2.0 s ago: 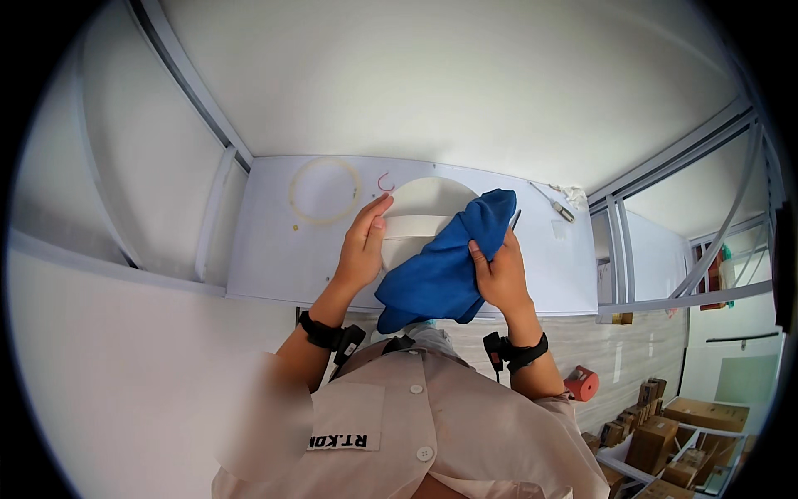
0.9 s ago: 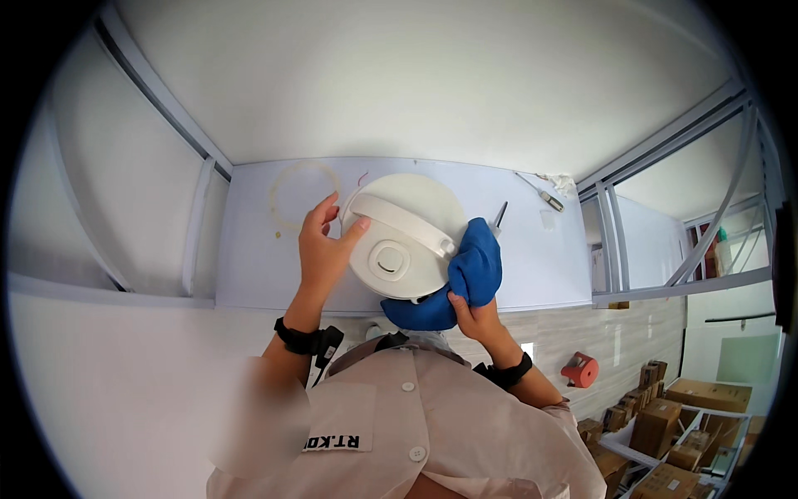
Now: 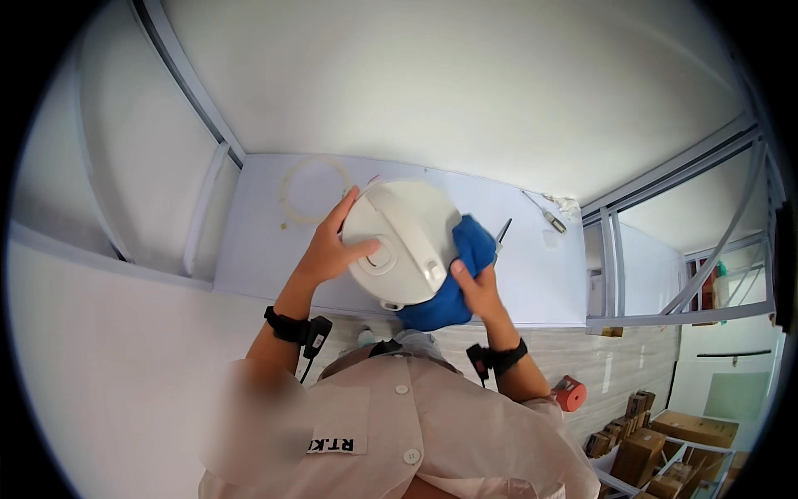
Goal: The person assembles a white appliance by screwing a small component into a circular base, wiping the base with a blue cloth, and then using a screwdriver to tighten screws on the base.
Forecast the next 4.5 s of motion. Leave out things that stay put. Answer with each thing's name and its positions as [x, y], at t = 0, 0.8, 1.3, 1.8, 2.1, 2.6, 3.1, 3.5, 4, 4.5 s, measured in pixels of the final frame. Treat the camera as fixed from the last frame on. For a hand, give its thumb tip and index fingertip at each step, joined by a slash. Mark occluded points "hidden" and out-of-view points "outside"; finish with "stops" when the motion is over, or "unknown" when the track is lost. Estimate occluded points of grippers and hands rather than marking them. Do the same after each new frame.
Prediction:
blue cloth: [458, 281] [451, 255] [450, 245] [444, 282] [437, 294] [443, 277] [431, 288] [446, 229] [439, 267] [442, 272]
white rice cooker body: [401, 249] [402, 248] [399, 242] [406, 244] [401, 248] [394, 245] [387, 247] stops
round white cooker lid: [400, 241] [400, 242] [396, 237] [403, 237] [397, 240] [390, 238] stops
left hand: [377, 241]/[357, 191] [377, 249]/[354, 211] [373, 246]/[352, 209] [361, 229]/[341, 202] [342, 231]/[331, 212] [358, 248]/[330, 207] [355, 230]/[324, 201] [366, 237]/[327, 200] [370, 236]/[329, 199] [365, 230]/[342, 188]
right hand: [452, 265]/[460, 233] [444, 286]/[448, 256] [442, 212]/[445, 210] [467, 237]/[453, 230] [446, 281]/[448, 258] [453, 250]/[447, 232] [444, 253]/[437, 243] [436, 242]/[432, 220] [437, 209]/[429, 216] [456, 240]/[449, 233]

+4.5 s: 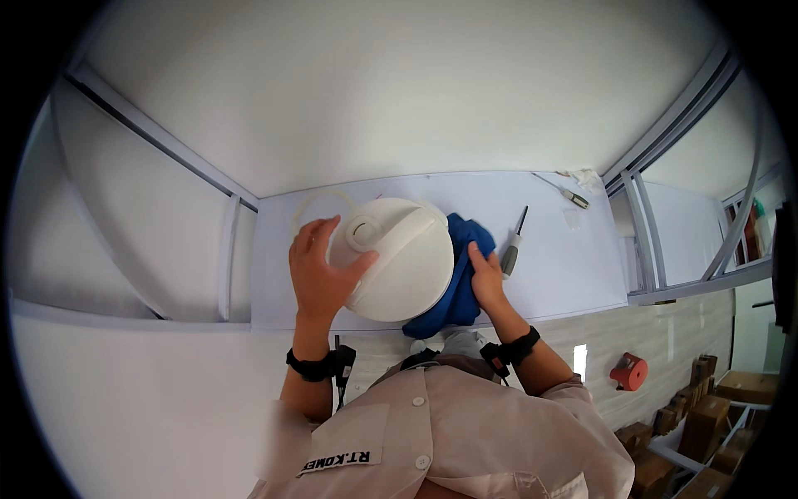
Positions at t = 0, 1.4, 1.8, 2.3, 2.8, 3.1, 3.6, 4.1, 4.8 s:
blue cloth: [463, 277] [481, 284] [476, 300] [473, 241] [476, 259] [498, 248] [487, 303] [531, 331] [588, 364]
white rice cooker body: [394, 263] [418, 263] [424, 263] [419, 265] [414, 264] [410, 264] [402, 266] stops
round white cooker lid: [391, 258] [409, 259] [416, 258] [411, 260] [408, 259] [401, 261] [394, 263] stops
left hand: [366, 255]/[337, 219] [410, 283]/[355, 231] [413, 289]/[356, 230] [408, 288]/[353, 231] [409, 286]/[353, 230] [398, 280]/[351, 231] [445, 322]/[431, 258] [492, 351]/[497, 325] [558, 370]/[551, 339]
right hand: [469, 242]/[465, 235] [476, 263]/[479, 240] [466, 234]/[455, 236] [467, 226]/[460, 220] [475, 219]/[470, 220] [521, 230]/[514, 206] [525, 321]/[520, 272] [591, 334]/[575, 293] [629, 365]/[618, 356]

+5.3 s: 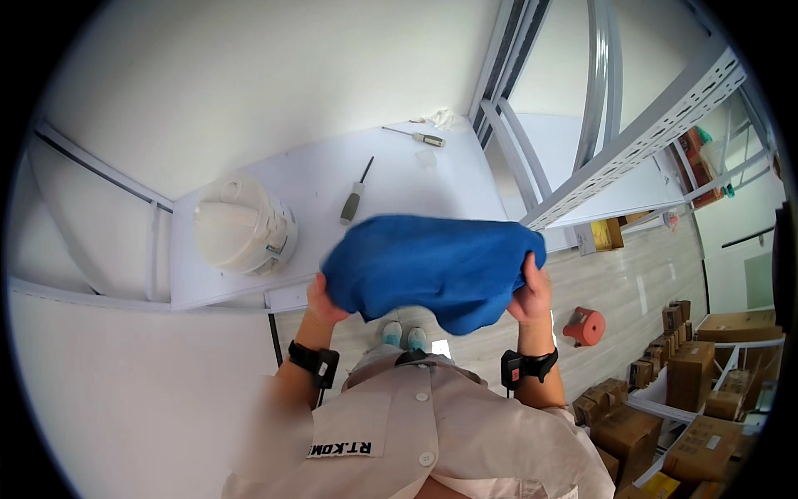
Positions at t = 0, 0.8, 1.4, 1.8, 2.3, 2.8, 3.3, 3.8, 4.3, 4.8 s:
blue cloth: [431, 268] [444, 260] [413, 275] [417, 236] [408, 287] [407, 259] [457, 175] [462, 193] stops
gray-handled screwdriver: [355, 195] [355, 195] [355, 195] [355, 195] [355, 195] [355, 195] [355, 195] [355, 195] [356, 192] [371, 205]
left hand: [317, 273]/[358, 254] [352, 265]/[350, 250] [337, 235]/[343, 237] [418, 258]/[411, 245] [395, 292]/[406, 275] [381, 255]/[393, 237] [428, 214]/[443, 197] [449, 238]/[451, 228] [356, 219]/[338, 209] [380, 226]/[369, 232]
right hand: [529, 255]/[509, 234] [517, 253]/[527, 240] [489, 251]/[490, 255] [403, 281]/[409, 258] [439, 297]/[444, 255] [450, 244]/[453, 231] [485, 212]/[488, 196] [477, 234]/[476, 222] [465, 230]/[464, 224] [446, 234]/[440, 225]

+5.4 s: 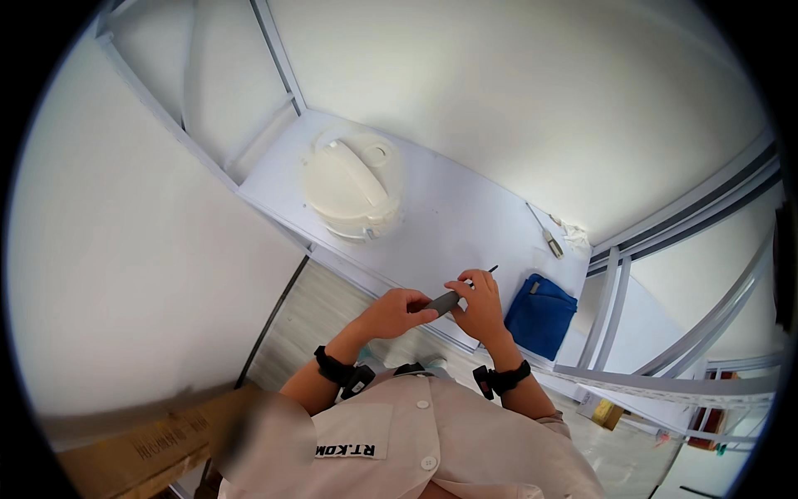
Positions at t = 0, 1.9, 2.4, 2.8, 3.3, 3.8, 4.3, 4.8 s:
white rice cooker body: [354, 193] [377, 201] [377, 201] [379, 190] [353, 189] stops
round white cooker lid: [352, 176] [356, 179] [352, 173] [350, 159] [407, 186] [492, 257] [486, 269] [479, 269]
gray-handled screwdriver: [451, 297] [404, 215] [401, 209] [385, 201] [419, 275] [488, 327] [468, 324] [459, 329]
left hand: [434, 316]/[432, 309] [339, 237]/[337, 174] [333, 229]/[333, 167] [329, 227]/[329, 159] [375, 245]/[374, 176] [456, 292]/[464, 252] [453, 278]/[458, 274] [441, 277]/[443, 268]
right hand: [452, 303]/[450, 286] [398, 228]/[423, 198] [394, 222]/[421, 197] [383, 214]/[404, 183] [422, 256]/[429, 241] [483, 316]/[483, 308] [475, 320]/[471, 316] [468, 326]/[459, 319]

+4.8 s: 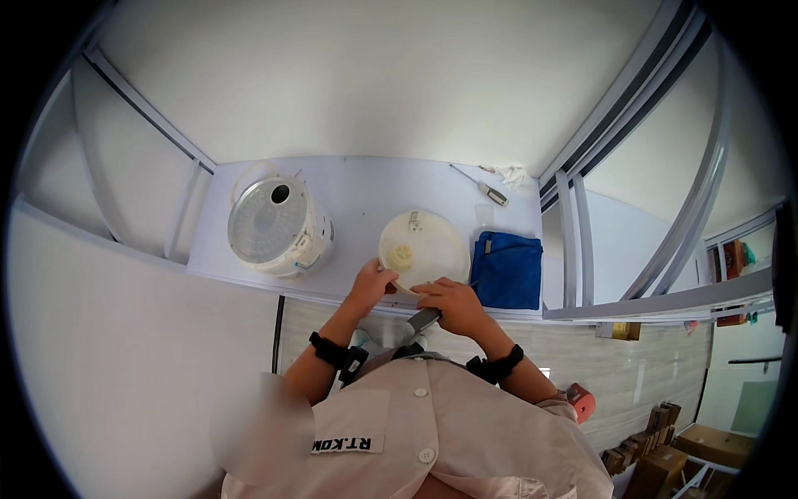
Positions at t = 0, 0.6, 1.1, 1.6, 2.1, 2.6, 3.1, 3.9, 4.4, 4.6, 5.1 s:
gray-handled screwdriver: [424, 318] [475, 274] [498, 265] [482, 270] [458, 269] [454, 281] [450, 283] [440, 282] [430, 280] [427, 280] [431, 272]
left hand: [393, 272]/[393, 262] [392, 261]/[371, 234] [417, 271]/[401, 242] [426, 304]/[418, 274] [425, 308]/[426, 272] [420, 304]/[430, 268] [419, 303]/[431, 267] [421, 303]/[431, 271] [422, 302]/[429, 273] stops
right hand: [437, 310]/[423, 306] [454, 284]/[473, 256] [482, 271]/[488, 261] [464, 278]/[472, 258] [443, 280]/[455, 259] [440, 292]/[451, 268] [435, 295]/[445, 270] [433, 295]/[429, 268] [423, 293]/[422, 266] [425, 293]/[417, 270] [429, 287]/[426, 263]

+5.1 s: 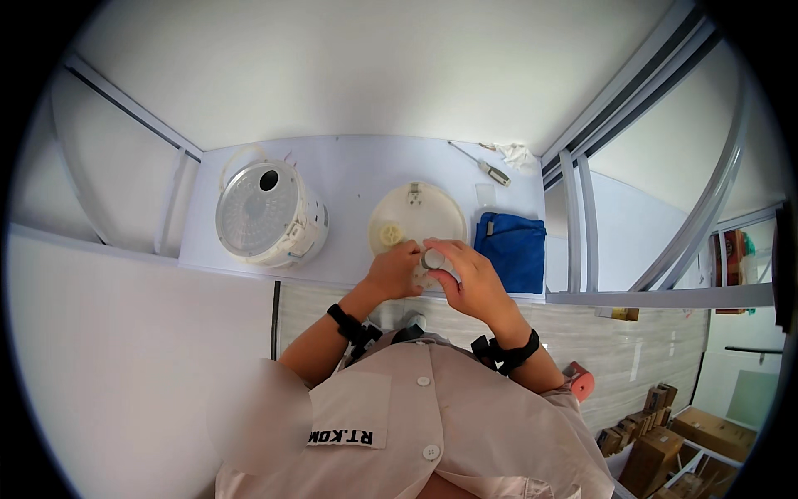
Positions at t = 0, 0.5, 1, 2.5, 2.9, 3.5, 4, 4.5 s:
gray-handled screwdriver: [431, 259] [437, 260] [437, 257] [436, 253] [433, 260] [444, 237] [426, 249] [428, 250]
left hand: [419, 286]/[424, 258] [418, 288]/[424, 257] [419, 286]/[422, 255] [426, 265]/[420, 259] [427, 265]/[423, 254] [429, 258]/[420, 253] [427, 259]/[421, 253] [421, 260]/[414, 251]
right hand: [430, 274]/[426, 250] [437, 278]/[429, 254] [435, 271]/[427, 245] [436, 271]/[427, 243] [434, 267]/[423, 241] [440, 250]/[446, 212] [428, 260]/[422, 228] [430, 264]/[424, 231]

